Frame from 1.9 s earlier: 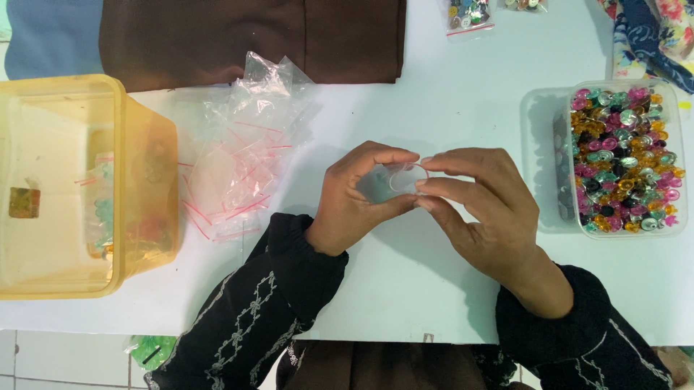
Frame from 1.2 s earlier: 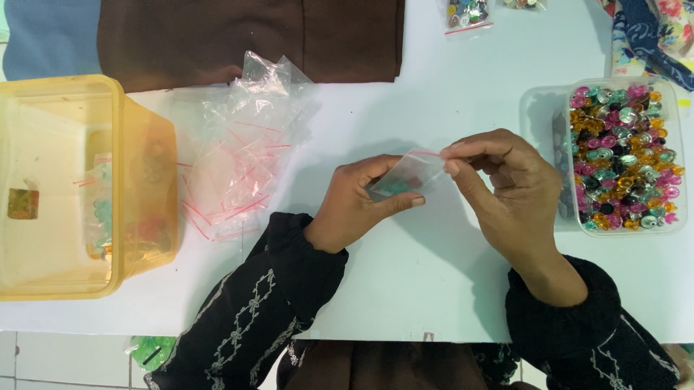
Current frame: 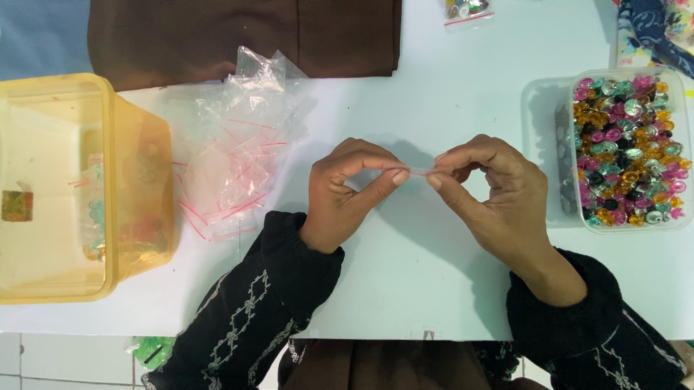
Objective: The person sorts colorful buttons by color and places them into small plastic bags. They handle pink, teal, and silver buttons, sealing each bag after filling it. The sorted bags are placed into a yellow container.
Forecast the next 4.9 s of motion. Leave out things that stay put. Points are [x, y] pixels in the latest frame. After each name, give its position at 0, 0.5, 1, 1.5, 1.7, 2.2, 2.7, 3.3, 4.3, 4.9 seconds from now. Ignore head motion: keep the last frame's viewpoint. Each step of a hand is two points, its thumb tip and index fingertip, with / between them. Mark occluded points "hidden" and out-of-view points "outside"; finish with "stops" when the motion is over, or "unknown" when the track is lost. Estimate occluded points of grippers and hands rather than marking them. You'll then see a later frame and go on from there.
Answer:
small zip bag of teal buttons: [414, 174] [415, 176] [430, 152] [393, 157] [393, 159] [395, 159] [413, 159] [424, 181] [416, 168] [413, 179]
left hand: [403, 173]/[403, 172] [404, 176]/[403, 178] [389, 160]/[415, 199] [370, 140]/[394, 135] [380, 147]/[398, 158] [399, 169]/[400, 124] [406, 173]/[402, 147] [418, 200]/[420, 159] [411, 176]/[422, 150] [410, 176]/[394, 195]
right hand: [430, 175]/[441, 163] [422, 179]/[421, 180] [468, 146]/[469, 146] [411, 196]/[416, 162] [417, 184]/[424, 142] [417, 184]/[416, 150] [444, 153]/[441, 135] [440, 157]/[441, 123] [432, 165]/[433, 122] [422, 177]/[430, 125]

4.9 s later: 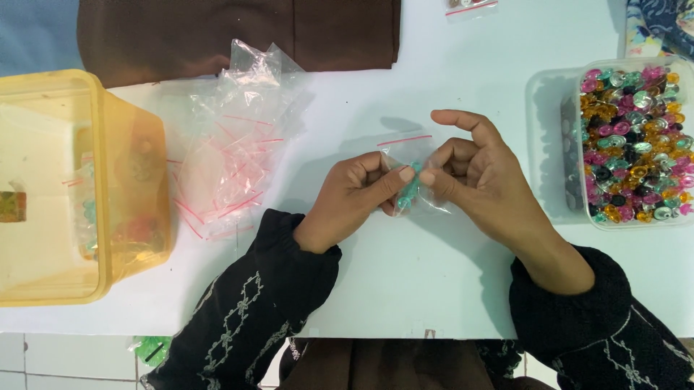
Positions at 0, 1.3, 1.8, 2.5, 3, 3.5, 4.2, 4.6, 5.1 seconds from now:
small zip bag of teal buttons: [412, 175] [406, 164] [403, 161] [410, 175] [414, 182] [421, 162] [385, 144] [407, 140] [414, 149]
left hand: [410, 173]/[393, 193] [402, 167]/[408, 147] [413, 182]/[410, 133] [397, 159]/[410, 155] [400, 161]/[400, 167] [391, 155]/[389, 142] [380, 145]/[405, 120] [379, 143]/[401, 120] [392, 157]/[405, 136]
right hand: [422, 174]/[430, 119] [422, 175]/[431, 116] [421, 174]/[430, 117] [427, 161]/[420, 153] [433, 157]/[430, 158] [443, 149]/[444, 147] [447, 148]/[451, 118] [440, 156]/[443, 153] [457, 140]/[453, 150]

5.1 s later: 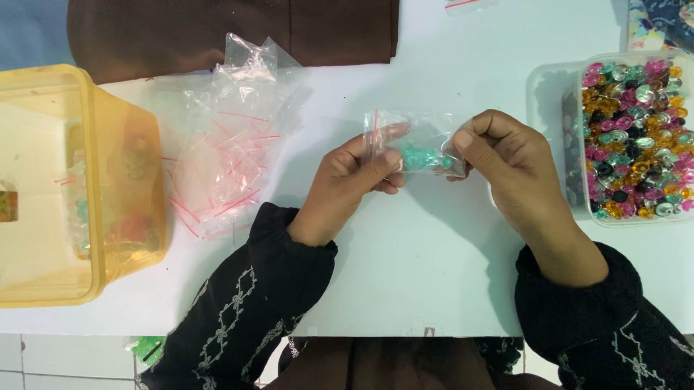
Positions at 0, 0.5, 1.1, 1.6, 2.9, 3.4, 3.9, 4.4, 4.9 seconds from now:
small zip bag of teal buttons: [415, 145] [404, 153] [412, 167] [417, 181] [413, 185] [408, 175] [423, 134] [404, 137] [420, 136]
left hand: [394, 153]/[406, 131] [404, 162]/[403, 120] [409, 170]/[417, 147] [405, 162]/[414, 163] [403, 159]/[401, 166] [396, 152]/[397, 157] [405, 162]/[394, 122] [376, 140]/[367, 105] [401, 160]/[403, 123]
right hand: [459, 135]/[455, 145] [422, 177]/[424, 178] [418, 182]/[414, 173] [433, 158]/[425, 157] [432, 161]/[424, 164] [435, 155]/[428, 154] [471, 127]/[463, 128] [437, 152]/[431, 151] [466, 128]/[457, 129]

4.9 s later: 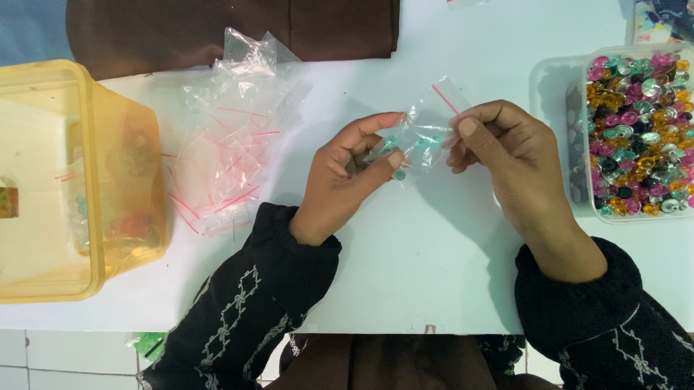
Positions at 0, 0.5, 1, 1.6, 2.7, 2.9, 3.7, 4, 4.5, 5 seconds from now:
small zip bag of teal buttons: [418, 132] [417, 130] [401, 159] [6, 237] hidden hidden hidden hidden hidden hidden
left hand: [399, 156]/[401, 119] [401, 162]/[404, 128] [377, 183]/[381, 170] outside [51, 219]/[56, 201] [314, 220]/[327, 200] [596, 91]/[629, 80] [611, 99]/[625, 96] [591, 96]/[606, 101] [619, 105]/[638, 105]
right hand: [464, 123]/[455, 125] [454, 127]/[452, 119] [410, 160]/[415, 147] [28, 205]/[48, 206] [248, 237]/[229, 217] [364, 241]/[352, 217] [656, 140]/[648, 125] outside [646, 138]/[644, 120] outside/[671, 85]

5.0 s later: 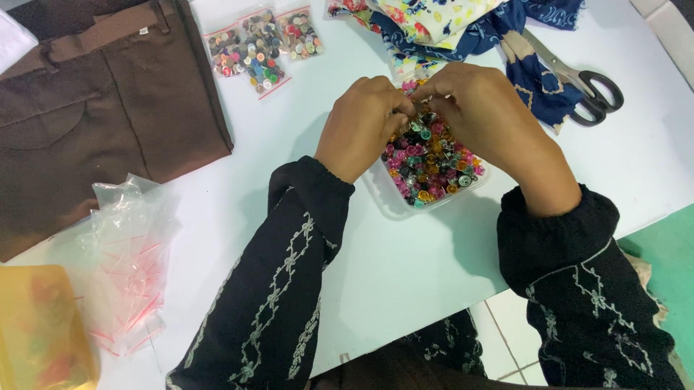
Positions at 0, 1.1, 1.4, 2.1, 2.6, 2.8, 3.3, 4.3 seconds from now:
silver button: hidden hidden hidden [423, 133] [310, 181] [289, 199] [282, 208] [280, 220]
silver button: hidden hidden hidden hidden [309, 182] [288, 201] [290, 213] [290, 213]
silver button: hidden hidden hidden hidden [338, 201] [306, 207] [292, 222] [292, 222]
silver button: hidden hidden hidden hidden [338, 202] [305, 208] [299, 212] [302, 214]
left hand: [400, 119]/[410, 115] [407, 118]/[413, 126] [421, 123]/[422, 122] [423, 131]/[424, 128] [304, 179]/[305, 177] [283, 202]/[287, 193] [308, 228]/[289, 187] [296, 224]/[288, 195]
right hand: [428, 98]/[410, 98] [440, 118]/[432, 113] [456, 122]/[443, 116] [449, 143]/[433, 143] [342, 200]/[337, 198] [314, 203]/[312, 203] [301, 202]/[294, 202] [302, 205]/[297, 204]

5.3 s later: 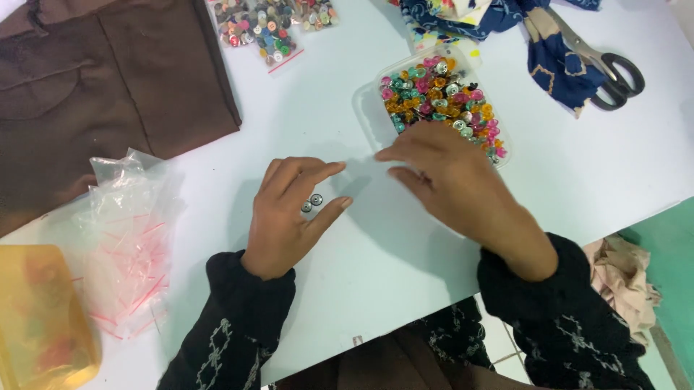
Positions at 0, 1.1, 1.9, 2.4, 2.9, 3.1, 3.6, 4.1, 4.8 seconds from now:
silver button: hidden hidden [466, 114] [472, 108] [289, 159] [254, 179] [274, 199] [279, 195] [279, 195]
silver button: hidden hidden [484, 113] [478, 107] [358, 191] [311, 184] [301, 196] [315, 193] [314, 188]
left hand: [348, 196]/[341, 166] [435, 131]/[445, 129] [445, 118]/[468, 103] [456, 106]/[474, 91] [284, 158]/[287, 149] [259, 178]/[260, 164] [282, 200]/[286, 193] [309, 212]/[295, 188] [297, 207]/[289, 190]
right hand: [392, 171]/[379, 153] [466, 128]/[469, 130] [489, 117]/[476, 104] [476, 114]/[470, 91] [359, 197]/[341, 185] [320, 189]/[302, 186] [303, 193]/[299, 192] [320, 186]/[318, 184] [316, 185]/[312, 183]

